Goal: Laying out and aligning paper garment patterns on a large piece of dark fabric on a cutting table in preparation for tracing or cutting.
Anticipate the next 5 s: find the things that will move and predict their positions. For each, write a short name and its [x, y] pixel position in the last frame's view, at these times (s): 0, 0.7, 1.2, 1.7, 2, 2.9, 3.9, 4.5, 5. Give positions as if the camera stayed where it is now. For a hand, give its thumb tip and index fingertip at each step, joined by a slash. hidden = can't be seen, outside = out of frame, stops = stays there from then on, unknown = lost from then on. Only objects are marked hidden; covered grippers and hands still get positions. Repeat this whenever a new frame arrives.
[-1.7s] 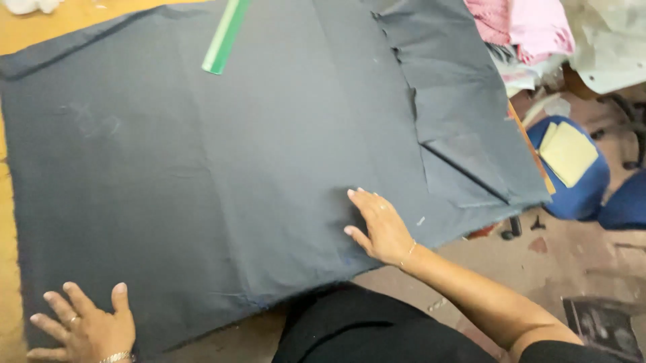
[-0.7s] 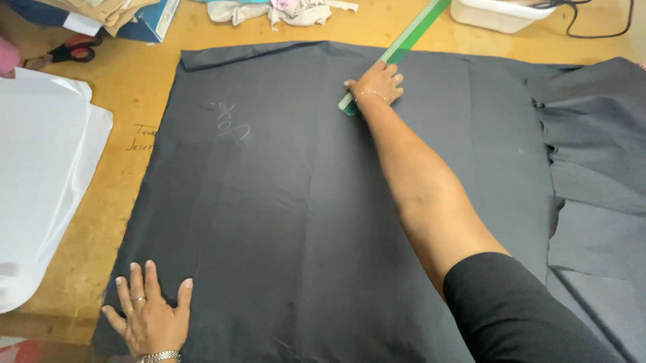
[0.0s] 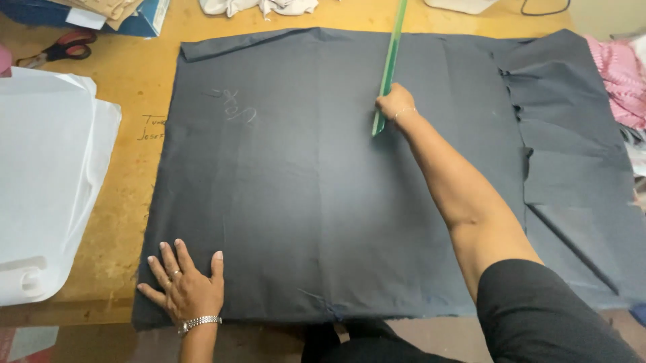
green plastic ruler: [392, 54] [528, 203] [456, 173] [448, 144] [451, 118] [451, 136] [392, 189] [274, 254] [326, 317]
left hand: [217, 256]/[176, 243] [242, 239]/[204, 212] [235, 195]/[194, 170] [234, 192]/[193, 169] [233, 192]/[191, 170] [235, 192]/[193, 169] [200, 236]/[165, 208] [164, 304]/[132, 282] [172, 312]/[157, 287]
right hand: [378, 104]/[387, 98] [516, 240]/[512, 230] [479, 247]/[467, 211] [485, 209]/[471, 179] [485, 189]/[469, 160] [494, 211]/[475, 178] [464, 276]/[437, 244] [364, 289]/[343, 262] [418, 278]/[377, 281]

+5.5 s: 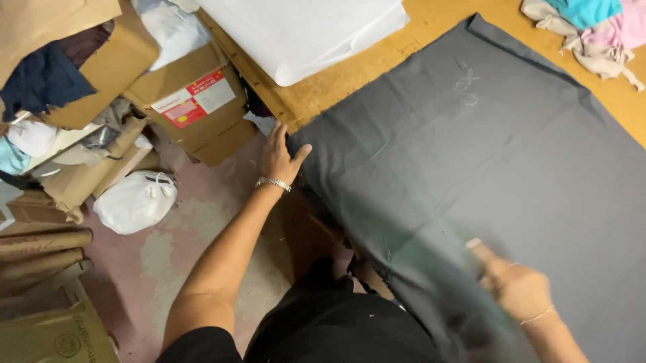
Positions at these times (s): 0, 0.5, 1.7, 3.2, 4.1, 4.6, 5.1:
green plastic ruler: [429, 252] [544, 180] [528, 153] stops
left hand: [310, 147]/[289, 127] [308, 152]/[286, 146] [217, 125]/[219, 126] outside outside outside outside
right hand: [491, 279]/[478, 248] [553, 222]/[566, 207] [193, 185]/[202, 175] outside outside outside [239, 13]/[243, 5]

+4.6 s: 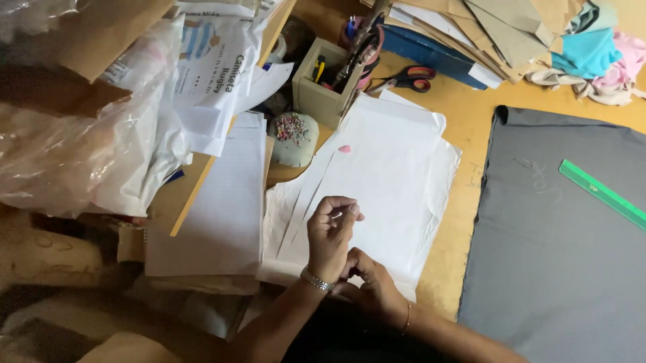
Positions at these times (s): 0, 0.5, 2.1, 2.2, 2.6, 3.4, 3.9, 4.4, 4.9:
roll of masking tape: hidden hidden hidden hidden [286, 55] [444, 260] [468, 260] [473, 271] [458, 256]
left hand: [354, 207]/[353, 205] [321, 218]/[322, 218] [293, 31]/[273, 7] [293, 29]/[265, 5] [299, 80]/[292, 75] [427, 289]/[410, 249] [465, 287]/[474, 269] [482, 307]/[478, 263] [476, 293]/[489, 276]
right hand: [331, 287]/[344, 277] [342, 279]/[340, 268] unknown

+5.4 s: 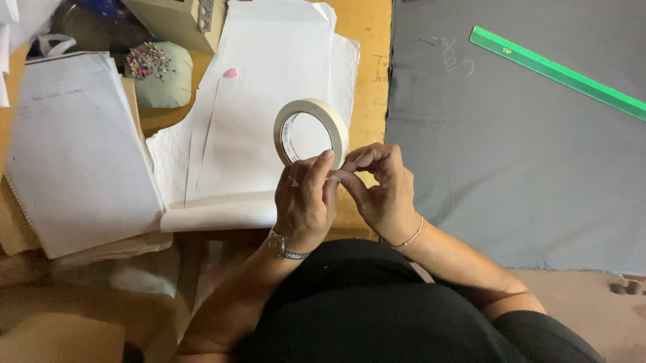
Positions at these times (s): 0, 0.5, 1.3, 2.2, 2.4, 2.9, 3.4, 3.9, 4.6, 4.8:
roll of masking tape: [311, 136] [307, 132] [310, 134] [337, 185] [312, 158] [311, 187] [309, 179] [101, 28] outside [93, 5]
small strip of masking tape: hidden hidden hidden hidden hidden [335, 173] [397, 92] [387, 161] [365, 176] [342, 184]
left hand: [339, 173]/[330, 148] [335, 167]/[325, 145] [344, 171]/[327, 150] [351, 180]/[350, 148] [343, 174]/[339, 150] [332, 176]/[338, 171] [336, 199]/[328, 201] [159, 51]/outside outside [135, 11]/[140, 5]
right hand: [338, 173]/[368, 163] [337, 169]/[370, 158] [351, 151]/[370, 153] [340, 167]/[342, 165] [335, 172]/[339, 172] [338, 170]/[343, 173] [399, 90]/[402, 92] [391, 150]/[391, 150] [367, 178]/[371, 154] [341, 190]/[345, 175]

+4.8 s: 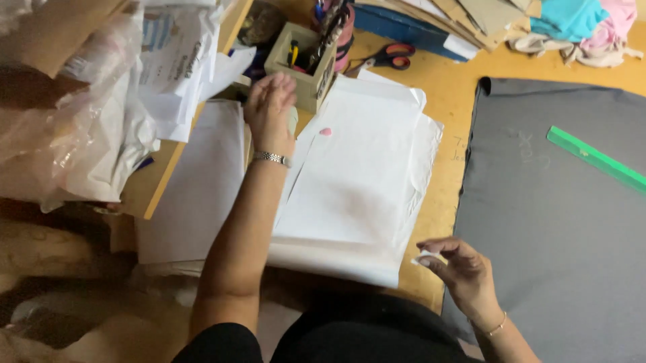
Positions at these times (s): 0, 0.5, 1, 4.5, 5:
roll of masking tape: [237, 68] [225, 97] [225, 97] hidden hidden
small strip of masking tape: [424, 256] [416, 263] [495, 293] hidden hidden
left hand: [278, 81]/[282, 77] [397, 151]/[401, 145] [485, 199]/[490, 194] outside outside
right hand: [422, 262]/[428, 248] [417, 271]/[455, 242] [477, 300]/[520, 272] unknown

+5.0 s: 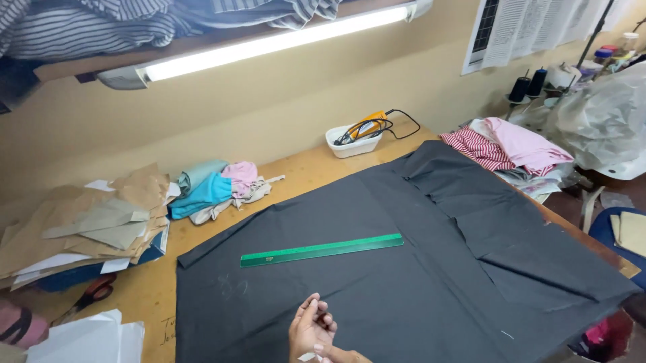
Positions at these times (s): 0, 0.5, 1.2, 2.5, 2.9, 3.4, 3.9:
small strip of masking tape: hidden [306, 349] outside [342, 330] [320, 332] [286, 302] [291, 297]
left hand: [315, 301]/[315, 297] [316, 302]/[316, 298] [327, 346]/[325, 336] [301, 330]/[302, 326] [322, 341]/[321, 344] [288, 311]/[290, 308] [287, 309]/[300, 298]

